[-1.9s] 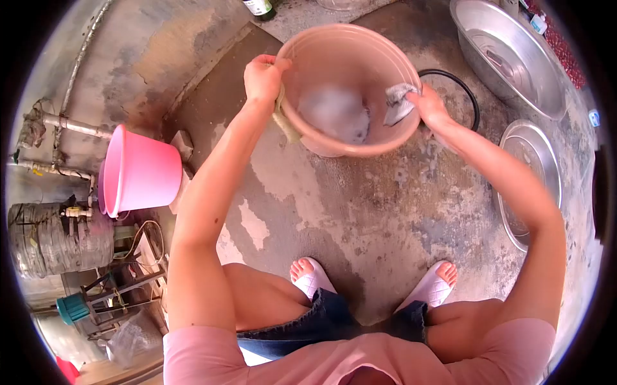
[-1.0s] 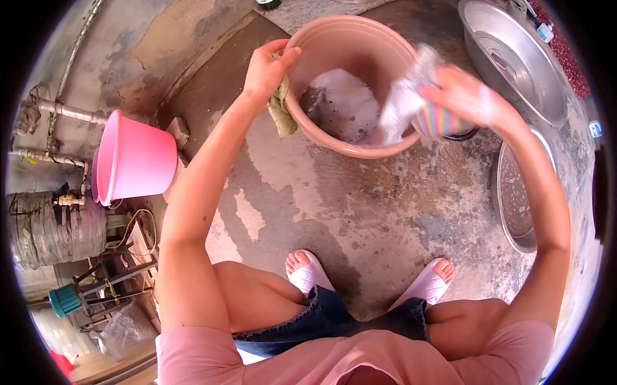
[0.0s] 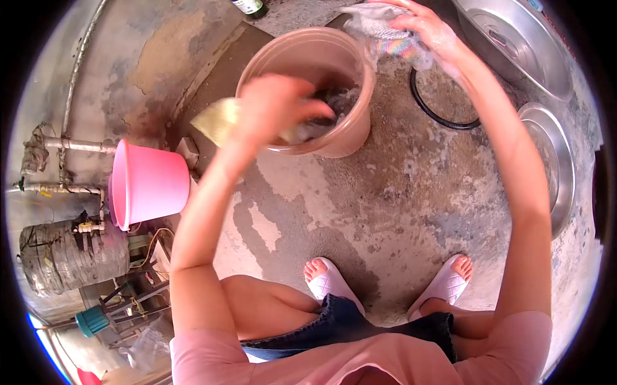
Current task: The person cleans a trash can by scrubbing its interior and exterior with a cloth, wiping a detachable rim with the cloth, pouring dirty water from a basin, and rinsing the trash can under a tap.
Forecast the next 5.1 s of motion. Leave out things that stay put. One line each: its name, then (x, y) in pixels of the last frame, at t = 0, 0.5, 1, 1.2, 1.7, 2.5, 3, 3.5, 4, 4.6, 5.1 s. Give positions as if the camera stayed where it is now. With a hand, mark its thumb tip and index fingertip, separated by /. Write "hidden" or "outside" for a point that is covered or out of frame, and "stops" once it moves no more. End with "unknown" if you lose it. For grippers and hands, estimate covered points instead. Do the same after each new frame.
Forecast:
brown plastic trash can: (313, 91) (344, 98) (320, 98) (328, 98) (320, 104) (295, 82) (327, 89) (333, 94) (333, 95) (331, 99) (335, 103)
silver mesh scrubbing cloth: (381, 31) (369, 47) (363, 72) (267, 77) (330, 85) (383, 40) (299, 80) (268, 62) (280, 110) (313, 130) (371, 128)
yellow-green rag: (218, 121) (265, 121) (252, 123) (247, 129) (249, 117) (312, 75) (260, 93) hidden hidden (264, 101) (272, 107)
left hand: (322, 110)/(306, 84) (314, 74)/(301, 70) (276, 52)/(273, 57) (259, 57)/(260, 66) (275, 48)/(274, 56) (344, 22)/(333, 24) (304, 30)/(288, 41) (271, 34)/(282, 47) (278, 36)/(282, 50) (287, 41)/(287, 53) (297, 45)/(294, 56)
right hand: (389, 21)/(371, 2) (376, 62)/(381, 40) (363, 88)/(366, 71) (276, 96)/(268, 73) (352, 92)/(343, 76) (385, 44)/(380, 32) (316, 91)/(314, 59) (289, 78)/(291, 52) (293, 112)/(287, 97) (328, 134)/(320, 113) (376, 132)/(383, 110)

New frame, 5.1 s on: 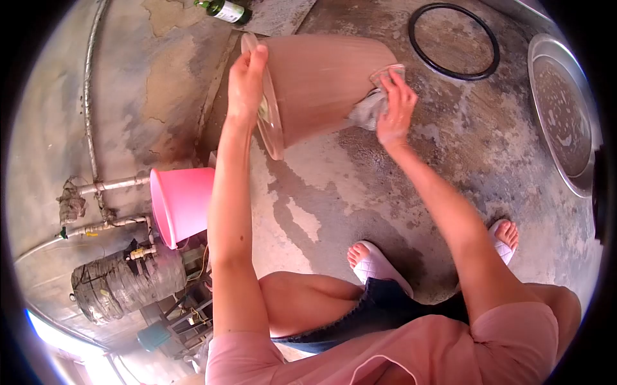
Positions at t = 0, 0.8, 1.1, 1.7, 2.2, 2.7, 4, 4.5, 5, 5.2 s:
brown plastic trash can: (323, 87) (322, 136) (325, 125) (340, 116) (322, 144) (311, 109) (304, 125) (314, 133) (321, 144) (331, 140)
silver mesh scrubbing cloth: (374, 101) (269, 116) (361, 92) (297, 151) (400, 97) (339, 108) (336, 112) (264, 75) (281, 105) (257, 149)
yellow-green rag: (262, 110) (264, 193) (261, 196) (255, 202) (250, 206) (274, 180) hidden hidden hidden hidden
left hand: (262, 45)/(268, 55) (255, 139)/(257, 123) (275, 149)/(272, 128) (269, 139)/(272, 121) (246, 139)/(252, 138) (291, 143)/(284, 130) (294, 186)/(289, 175) (317, 206)/(296, 171) (290, 206)/(274, 169) (274, 174)/(267, 149)
right hand: (382, 103)/(380, 79) (289, 106)/(272, 88) (363, 108)/(368, 84) (309, 142)/(294, 110) (392, 97)/(385, 91) (330, 113)/(326, 89) (331, 130)/(343, 98) (266, 84)/(268, 68) (290, 114)/(283, 84) (278, 147)/(271, 121)

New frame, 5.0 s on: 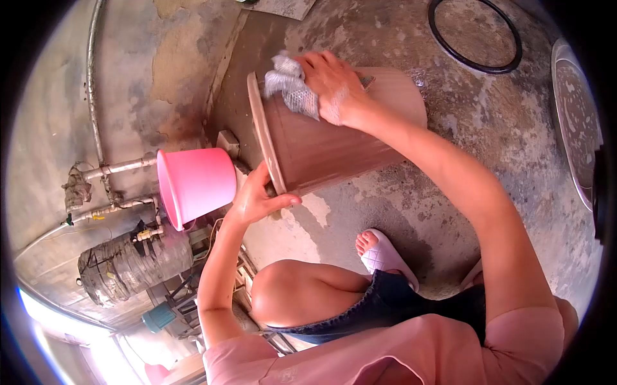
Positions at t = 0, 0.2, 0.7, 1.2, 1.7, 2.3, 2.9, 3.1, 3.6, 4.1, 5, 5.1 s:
brown plastic trash can: (335, 130) (346, 127) (333, 120) (335, 80) (334, 87) (343, 95) (339, 100) (337, 103) (342, 113) (344, 108) (338, 121) (342, 122)
silver mesh scrubbing cloth: (292, 87) (265, 133) (402, 60) (313, 85) (329, 68) (339, 86) (296, 97) (308, 120) (297, 49) (288, 65) (288, 120) (290, 126)
yellow-green rag: hidden hidden (280, 192) (284, 143) (295, 161) hidden hidden hidden hidden hidden (276, 198) (284, 200)
left hand: (300, 196)/(284, 155) (283, 163)/(277, 134) (295, 155)/(288, 140) (279, 81)/(282, 79) (297, 109)/(292, 101) (327, 164)/(323, 150) (317, 165)/(314, 155) (312, 175)/(309, 168) (321, 183)/(315, 176) (314, 176)/(310, 172) (268, 129)/(271, 119) (274, 133)/(275, 125)
right hand: (302, 97)/(295, 64) (288, 131)/(281, 104) (404, 61)/(407, 60) (329, 99)/(327, 78) (333, 88)/(339, 60) (342, 104)/(345, 75) (304, 120)/(293, 102) (309, 133)/(289, 110) (308, 59)/(309, 46) (297, 94)/(292, 73) (303, 153)/(276, 128) (313, 160)/(286, 136)

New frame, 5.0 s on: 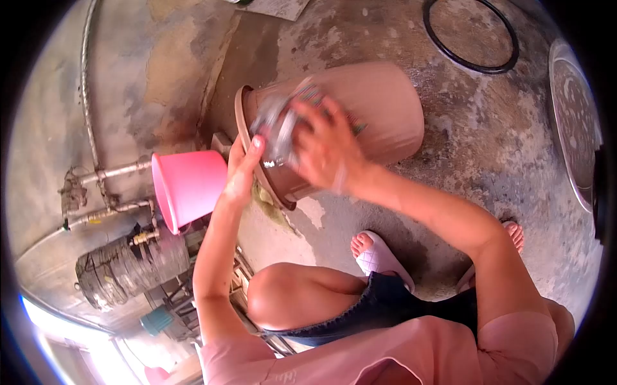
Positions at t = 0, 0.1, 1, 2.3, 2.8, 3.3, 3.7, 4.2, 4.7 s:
brown plastic trash can: (330, 125) (335, 126) (319, 105) (333, 98) (327, 93) (314, 93) (311, 95) (310, 98) (304, 99)
silver mesh scrubbing cloth: (280, 125) (281, 131) (375, 55) (313, 43) (383, 49) (359, 59) (306, 57) (396, 75) (362, 62)
yellow-green rag: (269, 204) (276, 206) (277, 183) hidden hidden (292, 174) (287, 177) (287, 181) (285, 183)
left hand: (259, 135)/(263, 125) (265, 139)/(267, 130) (272, 116)/(268, 113) (322, 158)/(311, 146) (319, 159)/(309, 148) (303, 152)/(294, 143) (295, 150)/(288, 144) (285, 149)/(280, 139) (279, 153)/(275, 144)
right hand: (296, 159)/(268, 134) (306, 165)/(278, 142) (361, 83)/(355, 56) (308, 62)/(314, 47) (381, 65)/(377, 51) (363, 79)/(364, 66) (308, 75)/(306, 61) (388, 83)/(390, 70) (361, 55)/(363, 48)

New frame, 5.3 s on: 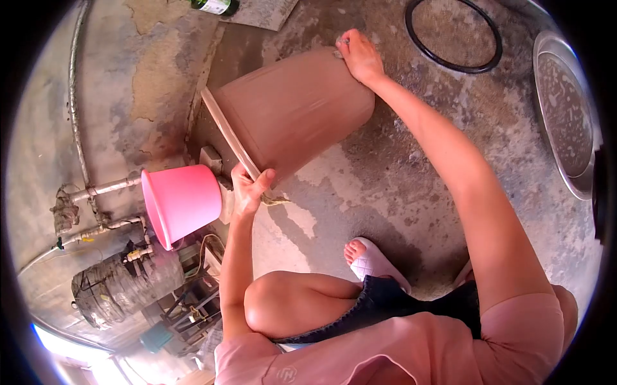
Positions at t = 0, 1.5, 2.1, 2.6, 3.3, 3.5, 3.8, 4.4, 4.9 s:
brown plastic trash can: (291, 114) (303, 135) (293, 162) (295, 143) (308, 142) (309, 140) (308, 144) stops
silver mesh scrubbing cloth: (342, 46) (230, 96) (283, 116) (350, 74) (356, 67) (337, 38) (278, 82) (267, 112) (303, 151)
yellow-green rag: (273, 200) hidden (251, 229) (274, 224) hidden hidden hidden (259, 196) (256, 215)
left hand: (276, 172)/(270, 167) (280, 204)/(277, 190) (229, 170)/(233, 163) (280, 205)/(267, 184) (288, 211)/(282, 196) (290, 210)/(283, 197) (288, 211)/(283, 201) (290, 215)/(285, 215) (291, 215)/(284, 210)
right hand: (339, 45)/(344, 41) (238, 114)/(241, 94) (301, 137)/(303, 122) (349, 81)/(359, 72) (344, 40)/(351, 50) (346, 5)/(326, 24) (269, 89)/(273, 60) (263, 121)/(255, 100) (290, 151)/(297, 134)

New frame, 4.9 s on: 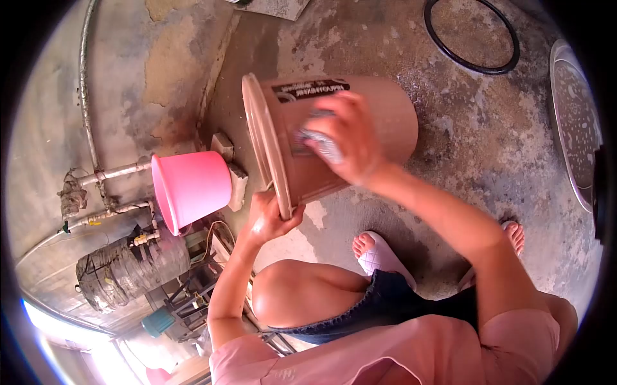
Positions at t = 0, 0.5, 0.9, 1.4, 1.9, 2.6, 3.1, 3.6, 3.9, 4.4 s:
brown plastic trash can: (328, 137) (320, 155) (322, 158) (319, 139) (324, 166) (320, 120) (308, 126) (299, 135) (298, 131) (300, 126)
silver mesh scrubbing cloth: (320, 141) (313, 142) (339, 139) (330, 102) (305, 159) (311, 124) (294, 136) (357, 129) (363, 131) (368, 126)
yellow-green rag: (268, 203) (265, 223) (278, 231) (276, 203) (264, 227) (265, 196) (274, 204) (272, 206) (268, 201) (266, 200)
left hand: (303, 204)/(297, 199) (257, 150)/(263, 147) (271, 163)/(275, 159) (303, 204)/(294, 170) (275, 161)/(270, 152) (275, 147)/(268, 132) (259, 158)/(254, 154) (259, 167)/(253, 159) (264, 164)/(258, 152) (267, 163)/(262, 154)
right hand: (307, 139)/(315, 123) (320, 135)/(316, 127) (340, 134)/(336, 127) (314, 105)/(320, 88) (303, 159)/(299, 142) (312, 120)/(317, 108) (305, 135)/(289, 124) (352, 132)/(343, 115) (360, 131)/(345, 118) (363, 128)/(351, 116)

